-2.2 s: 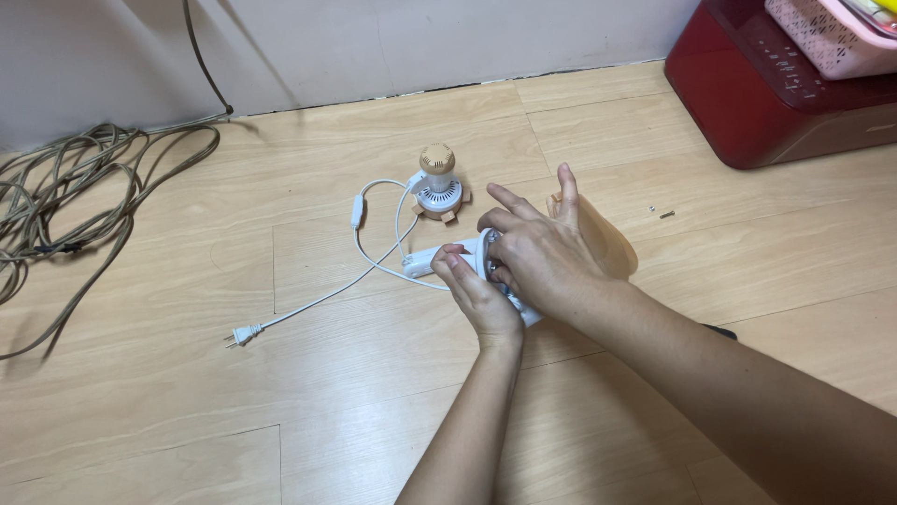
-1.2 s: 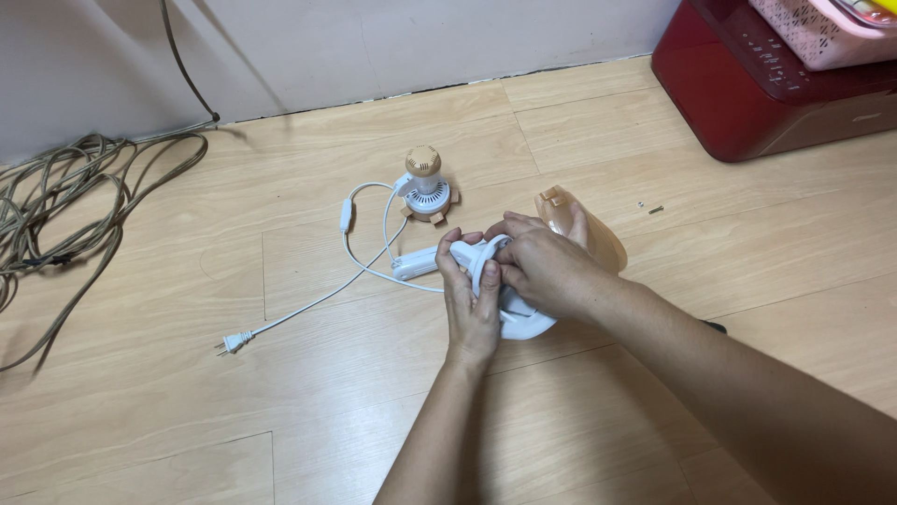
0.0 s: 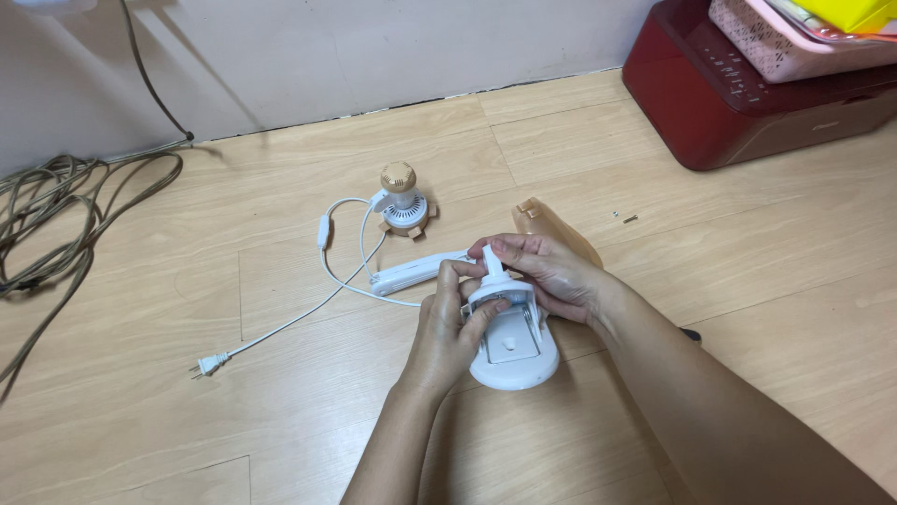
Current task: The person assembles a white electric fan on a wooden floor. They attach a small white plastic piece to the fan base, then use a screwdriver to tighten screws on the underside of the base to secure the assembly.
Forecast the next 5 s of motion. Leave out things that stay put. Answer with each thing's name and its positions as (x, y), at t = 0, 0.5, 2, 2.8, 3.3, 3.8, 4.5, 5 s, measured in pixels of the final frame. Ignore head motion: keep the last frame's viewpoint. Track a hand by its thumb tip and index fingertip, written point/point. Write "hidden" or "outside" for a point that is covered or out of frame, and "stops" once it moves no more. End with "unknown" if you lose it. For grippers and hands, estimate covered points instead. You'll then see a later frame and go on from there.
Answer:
white plastic fan clip base: (509, 328) (509, 330) (504, 326) (500, 344) (477, 331) (436, 308) (415, 301) (428, 296)
black and yellow screwdriver: (688, 334) (688, 334) (688, 334) (688, 334) (688, 334) (582, 372) (487, 424) (452, 418)
left hand: (504, 302)/(481, 275) (503, 301)/(483, 282) (479, 300)/(479, 273) (478, 321)/(482, 273) (458, 308)/(453, 291) (415, 301)/(406, 298) (391, 296)/(383, 297) (404, 295)/(393, 292)
right hand: (494, 240)/(471, 253) (498, 241)/(474, 252) (505, 294)/(508, 281) (505, 313)/(509, 275) (523, 310)/(526, 274) (587, 385)/(600, 377) (517, 398)/(536, 388) (520, 410)/(505, 371)

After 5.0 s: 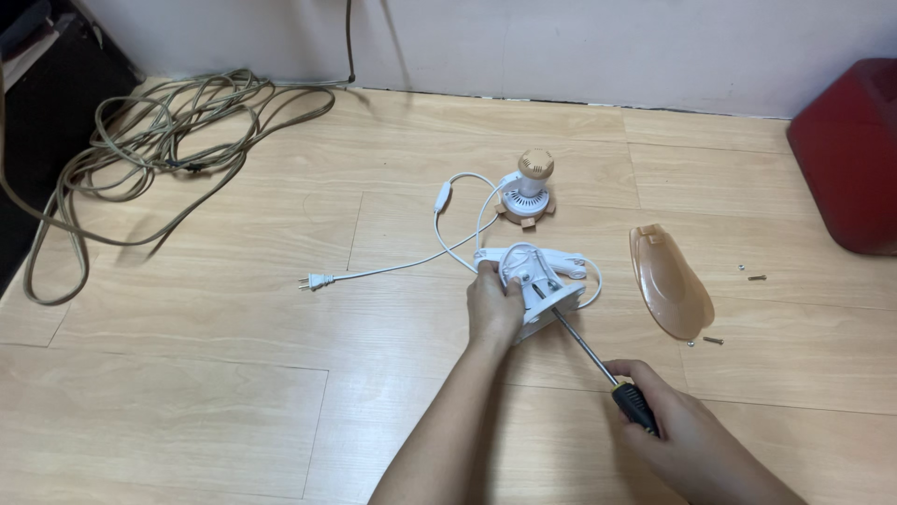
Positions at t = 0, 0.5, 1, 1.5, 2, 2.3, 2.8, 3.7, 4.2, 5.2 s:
white plastic fan clip base: (535, 286) (537, 289) (538, 289) (525, 279) (528, 280) (520, 281) (523, 275) (636, 232) (635, 242) (631, 237)
black and yellow screwdriver: (621, 389) (617, 378) (615, 385) (604, 366) (603, 372) (597, 366) (626, 355) (770, 337) (787, 346) (777, 348)
left hand: (513, 278)/(502, 272) (514, 279)/(500, 269) (515, 282)/(501, 269) (504, 273)/(489, 258) (504, 275)/(488, 261) (499, 277)/(481, 257) (502, 273)/(488, 261) (608, 224)/(584, 204) (613, 230)/(591, 216) (605, 227)/(585, 207)
right hand: (615, 421)/(604, 379) (616, 409)/(616, 374) (637, 396)/(612, 406) (665, 389)/(616, 364) (658, 387)/(612, 401) (616, 395)/(608, 371) (645, 378)/(632, 364) (732, 379)/(742, 341) (740, 379)/(722, 368) (718, 384)/(700, 366)

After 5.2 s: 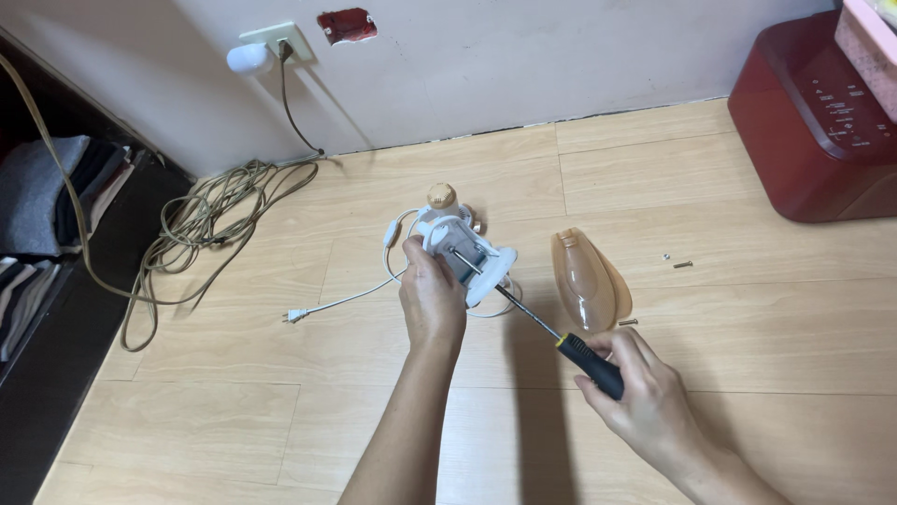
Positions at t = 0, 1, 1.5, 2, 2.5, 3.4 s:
right hand: (571, 379)/(573, 363) (568, 362)/(573, 341) (592, 350)/(573, 362) (584, 362)/(577, 374) (571, 380)/(568, 364) (582, 366)/(561, 378)

